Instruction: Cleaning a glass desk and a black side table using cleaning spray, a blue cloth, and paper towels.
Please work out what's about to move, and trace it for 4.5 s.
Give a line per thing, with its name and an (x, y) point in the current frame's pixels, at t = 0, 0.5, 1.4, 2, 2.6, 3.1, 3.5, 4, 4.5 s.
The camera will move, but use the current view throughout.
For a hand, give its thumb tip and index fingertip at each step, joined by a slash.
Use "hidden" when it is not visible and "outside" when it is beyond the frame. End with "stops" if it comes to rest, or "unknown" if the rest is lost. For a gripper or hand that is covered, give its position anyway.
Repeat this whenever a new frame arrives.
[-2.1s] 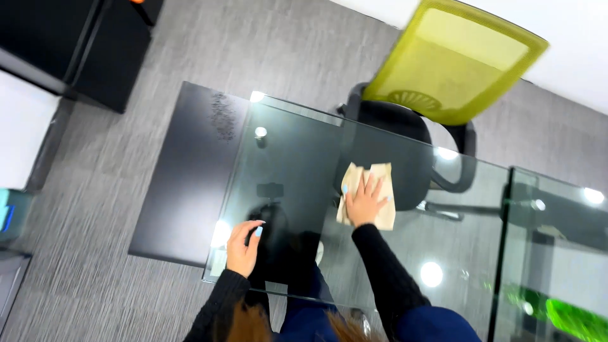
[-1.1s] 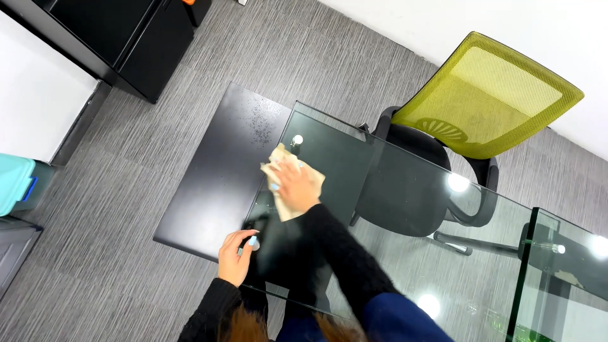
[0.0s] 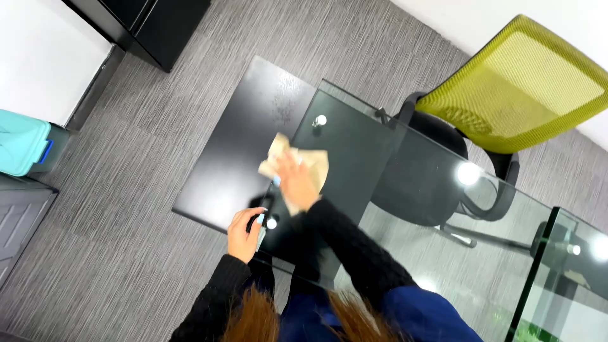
brown paper towel: (296, 169) (372, 198) (403, 215) (466, 243) (329, 174) (334, 266) (353, 223) (380, 289) (326, 258)
left hand: (259, 218)/(261, 209) (260, 225)/(264, 217) (318, 250)/(321, 244) (366, 265)/(370, 260) (270, 286)/(272, 279) (243, 303)/(250, 297) (233, 321)/(240, 313) (256, 321)/(262, 314) (238, 318)/(245, 310)
right hand: (281, 181)/(274, 162) (348, 196)/(355, 177) (383, 211)/(389, 194) (449, 229)/(467, 221) (307, 182)/(308, 162) (316, 266)/(325, 249) (326, 224)/(344, 209) (359, 276)/(373, 261) (305, 255)/(322, 241)

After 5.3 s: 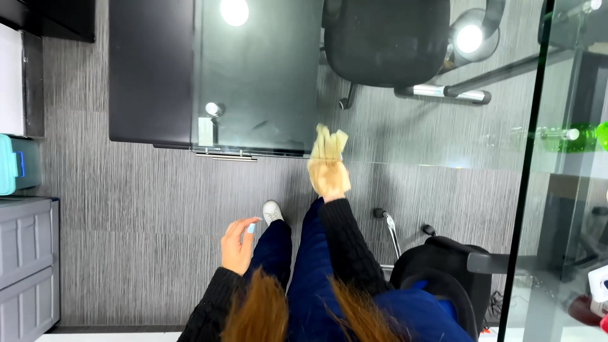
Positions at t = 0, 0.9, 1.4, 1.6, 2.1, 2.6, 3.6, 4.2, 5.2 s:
brown paper towel: (329, 160) (319, 168) (324, 157) (328, 162) (340, 151) (343, 159) (341, 160) (345, 167) (343, 173)
left hand: (252, 225)/(256, 219) (270, 215)/(273, 209) (266, 203)/(269, 196) (275, 170)/(272, 152) (310, 125)/(304, 102) (313, 139)/(307, 120) (326, 169)/(335, 148) (327, 175)/(336, 151) (331, 179)/(336, 152)
right hand: (335, 154)/(328, 145) (326, 160)/(320, 147) (330, 155)/(326, 141) (336, 156)/(328, 142) (347, 148)/(338, 124) (347, 150)/(339, 141) (342, 154)/(339, 144) (340, 170)/(345, 161) (346, 163)/(342, 156)

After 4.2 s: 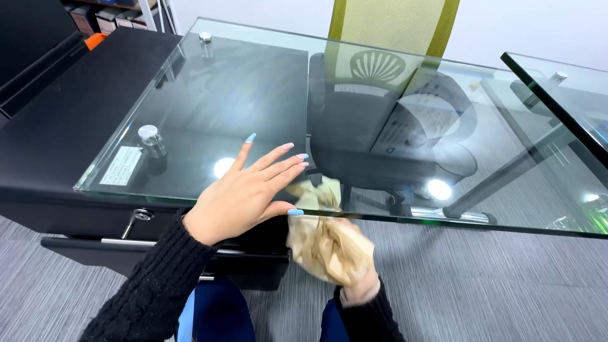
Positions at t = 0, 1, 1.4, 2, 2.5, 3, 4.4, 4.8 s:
brown paper towel: (328, 234) (326, 243) (318, 226) (318, 205) (320, 199) stops
left hand: (293, 212)/(300, 163) (298, 214)/(300, 160) (297, 211)/(299, 156) (303, 212)/(304, 153) (305, 211)/(305, 150) stops
right hand: (322, 242)/(327, 222) (329, 224)/(320, 214) (315, 191)/(310, 192) (317, 184)/(317, 185) stops

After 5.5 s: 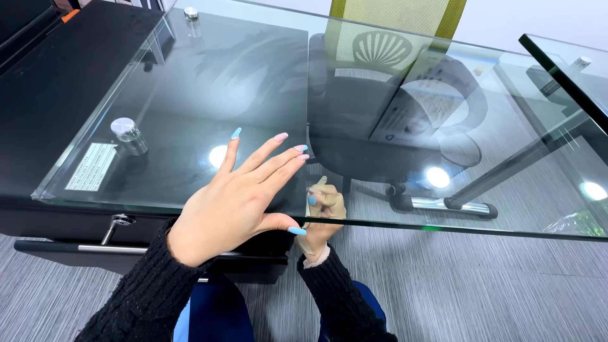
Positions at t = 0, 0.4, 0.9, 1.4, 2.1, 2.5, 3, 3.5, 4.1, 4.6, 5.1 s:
brown paper towel: (313, 207) (313, 207) (317, 204) (321, 208) (312, 213) (318, 242) (301, 179) (296, 189) (351, 178) (359, 172) (321, 71)
left hand: (298, 231)/(299, 152) (299, 234)/(299, 155) (296, 234)/(297, 156) (300, 236)/(297, 156) (303, 242)/(294, 152) (302, 253)/(296, 154) (228, 249)/(259, 130) (222, 241)/(245, 121) (256, 241)/(251, 126) (267, 228)/(255, 123) (256, 218)/(246, 127)
right hand: (312, 193)/(314, 195) (313, 189)/(313, 193) (319, 191)/(318, 197) (334, 205)/(339, 181) (322, 227)/(359, 182) (332, 248)/(371, 205) (297, 217)/(316, 168) (304, 213)/(314, 161) (370, 175)/(378, 149) (387, 173)/(382, 144) (349, 105)/(341, 87)

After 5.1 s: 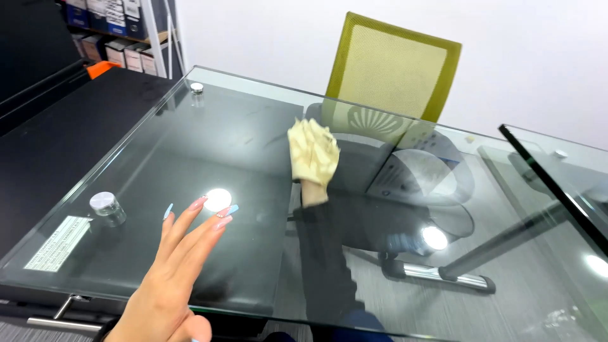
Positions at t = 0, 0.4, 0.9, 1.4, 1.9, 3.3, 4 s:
brown paper towel: (313, 152) (314, 127) (307, 188) (315, 237) (326, 177) (327, 298) (341, 215)
left hand: (205, 333)/(220, 221) (234, 274)/(226, 219) outside/(223, 244) (342, 316)/(328, 279) (323, 190)/(324, 174) (305, 319)/(316, 296) (326, 223)/(334, 207)
right hand: (338, 185)/(332, 167) (320, 127)/(313, 114) (307, 182)/(312, 160) (323, 255)/(317, 212) (328, 195)/(327, 174) (338, 335)/(351, 300) (357, 231)/(358, 210)

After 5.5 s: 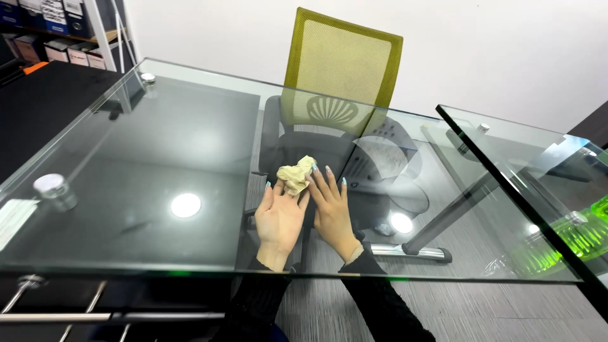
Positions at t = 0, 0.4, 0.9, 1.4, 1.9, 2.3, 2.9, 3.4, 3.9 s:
brown paper towel: (296, 176) (291, 179) (307, 133) (307, 116) (305, 180) (300, 237) (310, 193) (311, 123) (315, 124)
left hand: (265, 184)/(289, 167) (245, 195)/(287, 175) (263, 148)/(304, 127) (269, 128)/(303, 113) (255, 197)/(299, 176) (232, 254)/(291, 236) (256, 205)/(299, 186) (269, 129)/(301, 116) (273, 132)/(305, 120)
right hand: (321, 206)/(309, 177) (318, 206)/(307, 178) (327, 169)/(320, 141) (323, 155)/(322, 126) (319, 222)/(318, 190) (311, 253)/(310, 241) (317, 209)/(316, 193) (312, 149)/(315, 127) (321, 151)/(321, 128)

